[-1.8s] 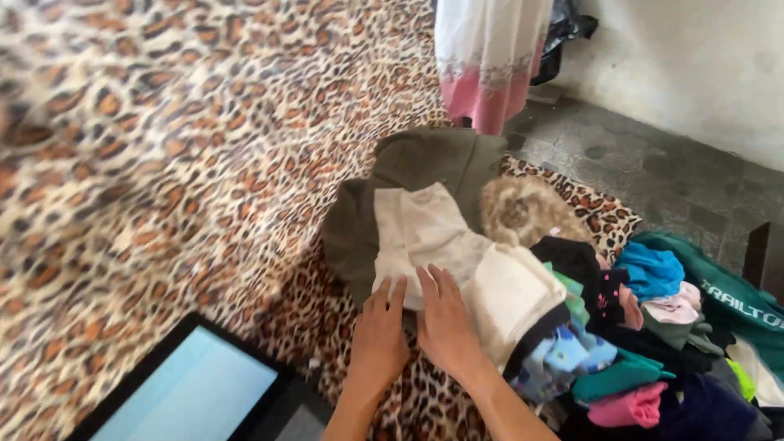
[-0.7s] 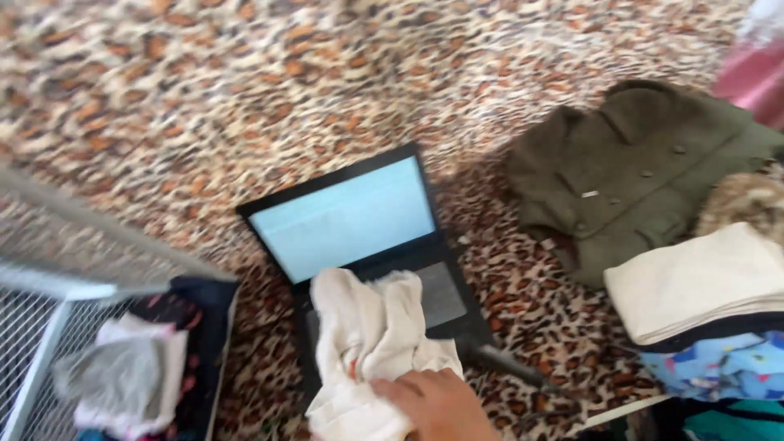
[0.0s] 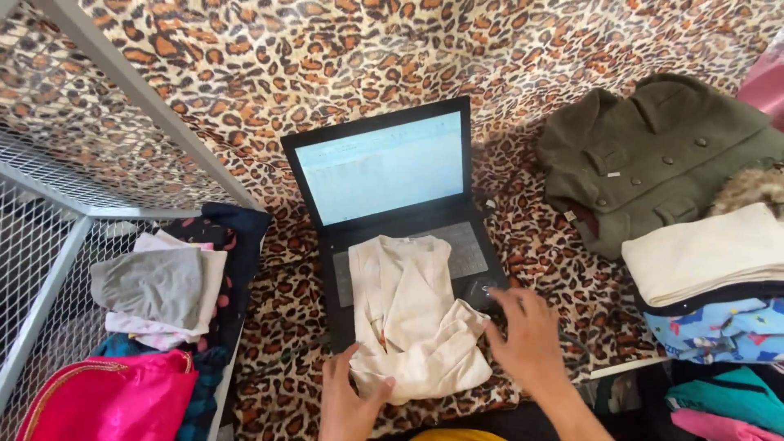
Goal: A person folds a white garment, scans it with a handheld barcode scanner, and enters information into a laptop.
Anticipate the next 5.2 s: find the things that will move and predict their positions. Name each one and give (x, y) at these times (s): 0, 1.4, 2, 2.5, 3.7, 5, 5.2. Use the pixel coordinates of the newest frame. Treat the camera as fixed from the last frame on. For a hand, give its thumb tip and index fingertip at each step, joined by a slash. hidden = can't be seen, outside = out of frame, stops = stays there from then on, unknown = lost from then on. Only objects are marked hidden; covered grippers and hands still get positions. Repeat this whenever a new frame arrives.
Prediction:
white long-sleeved shirt: (410, 318) (410, 318) (420, 312) (432, 342) (430, 347) stops
left hand: (394, 366)/(362, 346) (387, 365)/(385, 348) (388, 356)/(375, 347) (379, 355)/(371, 347) (400, 359)/(378, 340) (399, 286)/(390, 266) (370, 287)/(371, 280)
right hand: (486, 323)/(492, 294) (481, 360)/(470, 331) (465, 338)/(469, 322) (483, 336)/(490, 329) (420, 328)/(420, 311) (435, 281)/(439, 258) (426, 269)/(435, 251)

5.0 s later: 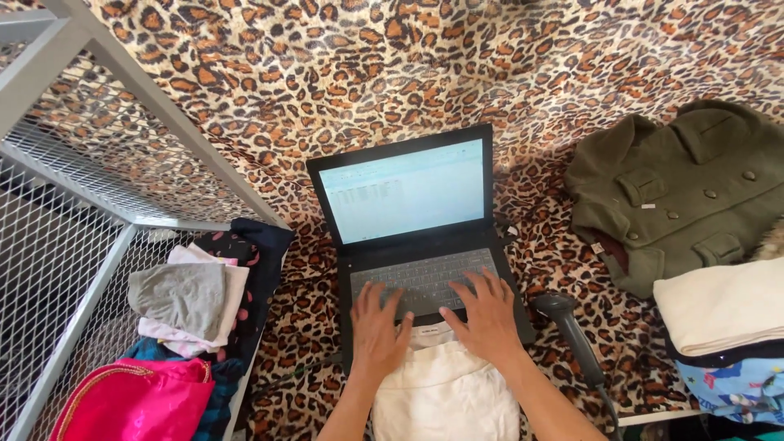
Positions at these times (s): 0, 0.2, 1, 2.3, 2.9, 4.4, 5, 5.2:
left hand: (408, 312)/(401, 291) (381, 311)/(382, 303) (387, 313)/(382, 295) (381, 318)/(382, 310) (395, 321)/(387, 309) (403, 321)/(388, 305) (402, 326)/(388, 305) (402, 329)/(386, 306)
right hand: (444, 309)/(451, 285) (436, 296)/(447, 278) (423, 317)/(432, 293) (452, 308)/(459, 284) (477, 311)/(483, 287) (480, 310)/(484, 293) (475, 316)/(481, 298) (475, 317)/(481, 299)

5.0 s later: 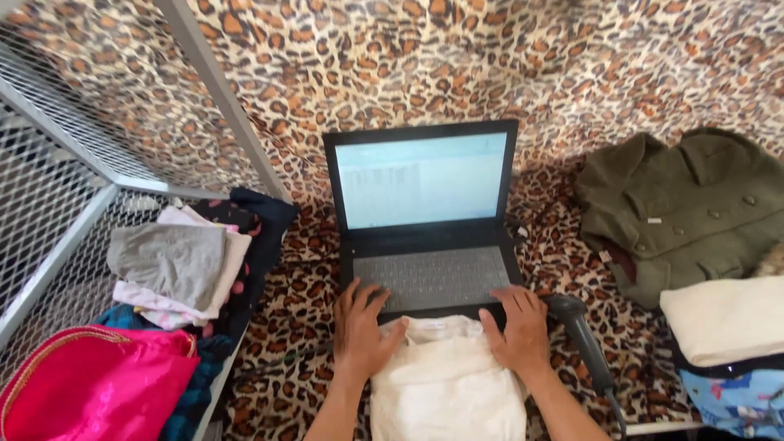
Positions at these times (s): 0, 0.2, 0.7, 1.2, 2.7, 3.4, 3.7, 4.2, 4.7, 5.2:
right hand: (485, 311)/(489, 295) (485, 312)/(490, 295) (484, 311)/(489, 297) (482, 312)/(493, 285) (487, 307)/(493, 296) (479, 309)/(490, 297) (461, 310)/(477, 291) (428, 303)/(444, 282) (400, 296)/(412, 276) (425, 321)/(436, 298)

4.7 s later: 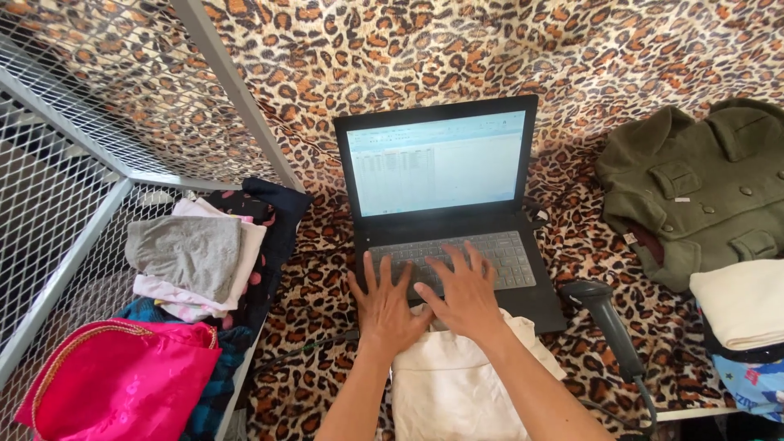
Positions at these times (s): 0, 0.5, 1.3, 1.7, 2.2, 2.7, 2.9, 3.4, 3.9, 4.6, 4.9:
left hand: (430, 306)/(411, 269) (411, 296)/(403, 281) (433, 296)/(414, 268) (415, 286)/(403, 271) (416, 292)/(405, 286) (421, 295)/(406, 284) (422, 297)/(406, 284) (427, 300)/(409, 280) (425, 298)/(402, 279) (422, 299)/(406, 285) (424, 299)/(403, 277)
right hand: (418, 284)/(429, 262) (445, 308)/(455, 284) (449, 295)/(463, 269) (440, 295)/(454, 267) (502, 297)/(517, 280) (499, 299)/(511, 282) (497, 298)/(510, 281) (450, 288)/(458, 262) (483, 290)/(497, 259) (498, 295)/(509, 285) (495, 295)/(510, 274)

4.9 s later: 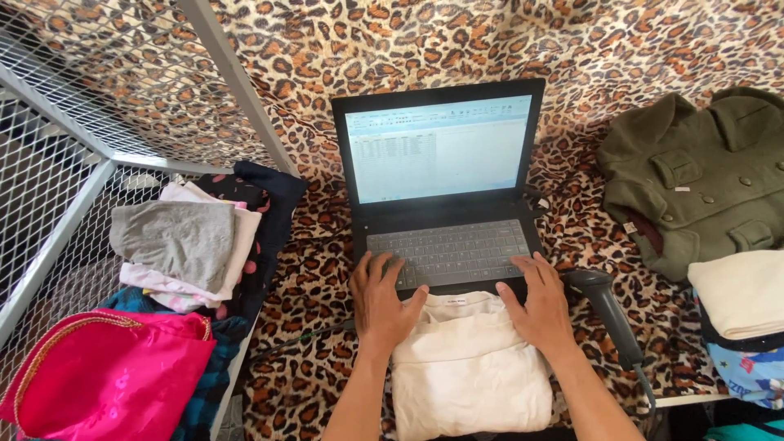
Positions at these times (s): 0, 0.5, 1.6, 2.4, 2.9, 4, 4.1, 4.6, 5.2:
white long-sleeved shirt: (470, 366) (470, 366) (470, 366) (470, 366) (470, 366) (461, 359) (465, 353) (460, 293) (463, 296)
left hand: (425, 288)/(403, 265) (433, 288)/(398, 246) (432, 287)/(403, 255) (427, 283)/(406, 257) (426, 283)/(406, 257) (442, 355)/(415, 318) (445, 348)/(428, 316) (433, 326)/(396, 282) (431, 311)/(428, 291)
right hand: (498, 284)/(512, 262) (474, 278)/(489, 248) (507, 255)/(534, 221) (508, 278)/(515, 258) (511, 278)/(518, 265) (497, 357)/(517, 318) (500, 351)/(512, 317) (508, 306)/(533, 257) (521, 321)/(518, 296)

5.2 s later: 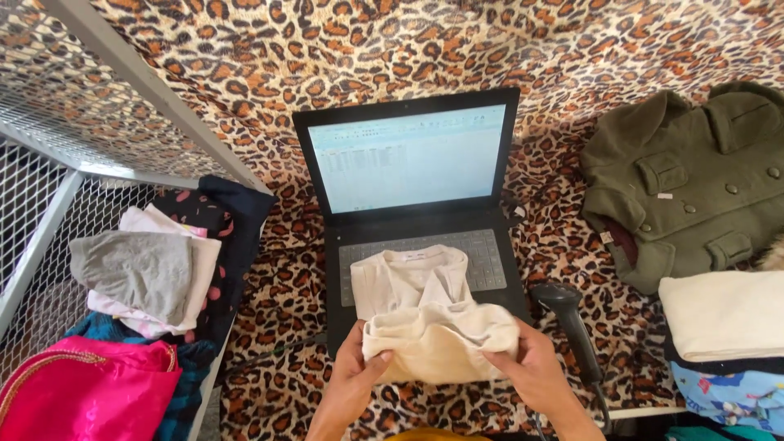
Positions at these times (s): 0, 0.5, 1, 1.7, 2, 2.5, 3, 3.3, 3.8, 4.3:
white long-sleeved shirt: (429, 316) (430, 314) (429, 339) (439, 348) (456, 343) (446, 341) (443, 341) stops
left hand: (388, 344)/(391, 317) (396, 333)/(367, 304) (411, 428)/(404, 418) (414, 338)/(399, 320) (419, 328)/(396, 296) (443, 350)/(413, 305) (431, 410)/(415, 338) (422, 374)/(406, 371) (412, 331)/(403, 306) (408, 317)/(432, 327)
right hand: (481, 347)/(482, 318) (469, 333)/(503, 292) (502, 424)/(493, 401) (533, 318)/(551, 298) (568, 318)/(616, 287) (492, 369)/(493, 343) (488, 366)/(487, 335) (482, 346)/(471, 312) (479, 299)/(480, 309) (417, 343)/(425, 319)

